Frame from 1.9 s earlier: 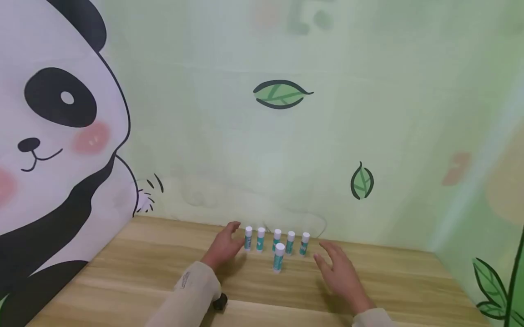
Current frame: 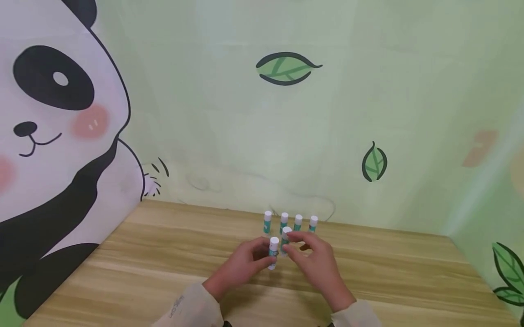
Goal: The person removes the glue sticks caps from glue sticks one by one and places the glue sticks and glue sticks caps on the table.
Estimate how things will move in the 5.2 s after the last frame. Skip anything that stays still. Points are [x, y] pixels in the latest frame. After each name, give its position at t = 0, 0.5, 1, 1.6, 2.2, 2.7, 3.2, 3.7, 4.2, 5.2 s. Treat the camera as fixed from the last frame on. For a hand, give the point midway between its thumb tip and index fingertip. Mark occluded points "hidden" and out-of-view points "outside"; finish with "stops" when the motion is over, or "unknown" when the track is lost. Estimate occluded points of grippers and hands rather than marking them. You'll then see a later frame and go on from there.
small teal glue stick: [273, 254] [280, 264] [281, 264] [282, 264] [278, 264] [276, 265] [276, 270] stops
small white glue cap: [274, 242] [281, 251] [282, 251] [284, 249] [289, 247] [289, 262] [287, 275] [286, 279] stops
left hand: [275, 244] [282, 251] [283, 251] [282, 255] [280, 254] [277, 257] [277, 262] [279, 263] [277, 263] [262, 222]
right hand: [280, 235] [273, 243] [274, 244] [276, 243] [280, 239] [282, 255] [281, 268] stops

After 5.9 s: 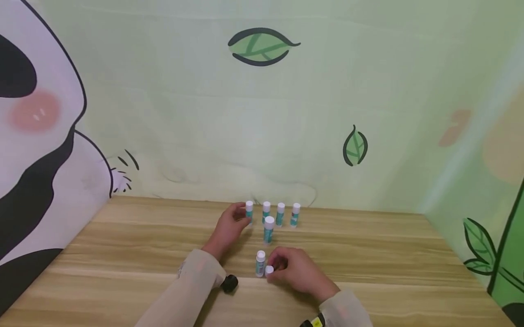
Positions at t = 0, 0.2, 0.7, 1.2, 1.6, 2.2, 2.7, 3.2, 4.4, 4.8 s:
small teal glue stick: [249, 214] [249, 215] [249, 214] [248, 217] [242, 226] [246, 242] [246, 256] [253, 267] stops
small white glue cap: [249, 204] [249, 205] [249, 205] [248, 206] [242, 214] [247, 229] [247, 243] [254, 253] stops
left hand: [247, 206] [249, 207] [250, 208] [249, 210] [244, 218] [248, 234] [248, 247] [254, 258] stops
right hand: [264, 264] [264, 264] [264, 264] [265, 264] [263, 262] [265, 246] [258, 245] [249, 250] stops

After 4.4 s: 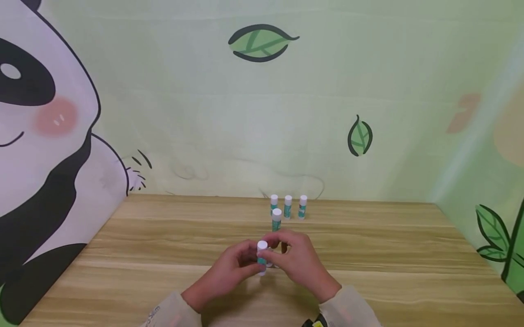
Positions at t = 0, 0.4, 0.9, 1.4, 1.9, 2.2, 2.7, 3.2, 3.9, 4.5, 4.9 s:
small white glue cap: [262, 245] [262, 244] [276, 235] [285, 249] [288, 257] stops
left hand: [264, 250] [263, 251] [260, 247] [259, 244] [259, 245] [260, 245] [261, 246] [260, 246] [258, 216] [269, 203] [271, 202]
right hand: [256, 241] [256, 240] [269, 230] [278, 242] [281, 252] stops

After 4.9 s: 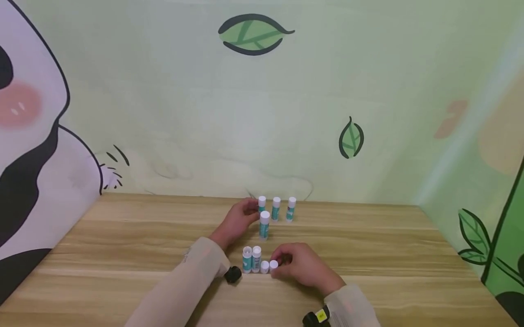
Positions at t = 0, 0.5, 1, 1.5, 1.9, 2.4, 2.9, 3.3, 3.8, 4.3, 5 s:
small teal glue stick: [262, 208] [261, 208] [253, 214] [243, 225] [237, 238] [248, 265] [251, 271] [251, 272] [251, 273] [251, 275] [241, 259]
small white glue cap: [262, 200] [261, 199] [253, 202] [243, 212] [236, 224] [249, 250] [252, 257] [252, 256] [252, 257] [253, 255] [270, 243]
left hand: [259, 204] [259, 204] [252, 206] [242, 216] [236, 228] [246, 251] [249, 257] [250, 257] [249, 259] [250, 260] [240, 248]
right hand: [267, 259] [267, 260] [267, 258] [267, 245] [262, 240] [246, 244] [243, 250] [243, 251] [243, 252] [244, 248] [260, 238]

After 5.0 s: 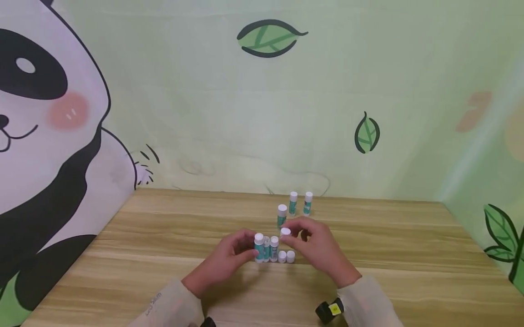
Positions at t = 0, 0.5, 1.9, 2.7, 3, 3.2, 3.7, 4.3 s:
large teal glue stick: [282, 219] [282, 219] [282, 219] [282, 219] [282, 217] [282, 217] [270, 218] [245, 239]
small white glue cap: [286, 233] [298, 248] [298, 255] stops
large white glue cap: [282, 209] [282, 209] [282, 209] [282, 209] [282, 207] [282, 207] [269, 206] [243, 225]
left hand: [258, 238] [253, 238] [253, 234] [279, 212] [281, 213] [281, 213] [269, 213] [246, 229]
right hand: [276, 229] [291, 243] [290, 250] [292, 250] [291, 250] [291, 250] [290, 244] [282, 236]

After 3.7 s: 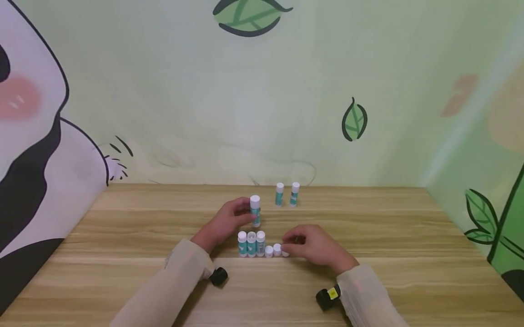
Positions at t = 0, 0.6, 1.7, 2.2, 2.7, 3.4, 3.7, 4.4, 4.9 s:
large teal glue stick: [255, 213] [229, 235] [251, 272] [252, 271] [253, 271] [252, 271] [252, 263] stops
large white glue cap: [255, 201] [228, 221] [251, 257] [252, 255] [254, 255] [257, 247] [261, 242] [277, 262] [278, 267]
left hand: [255, 207] [231, 225] [252, 258] [253, 256] [254, 253] [253, 252] [252, 247] [254, 250] [254, 253]
right hand: [277, 238] [269, 231] [242, 254] [243, 252] [244, 251] [247, 243] [251, 238] [269, 254] [271, 259]

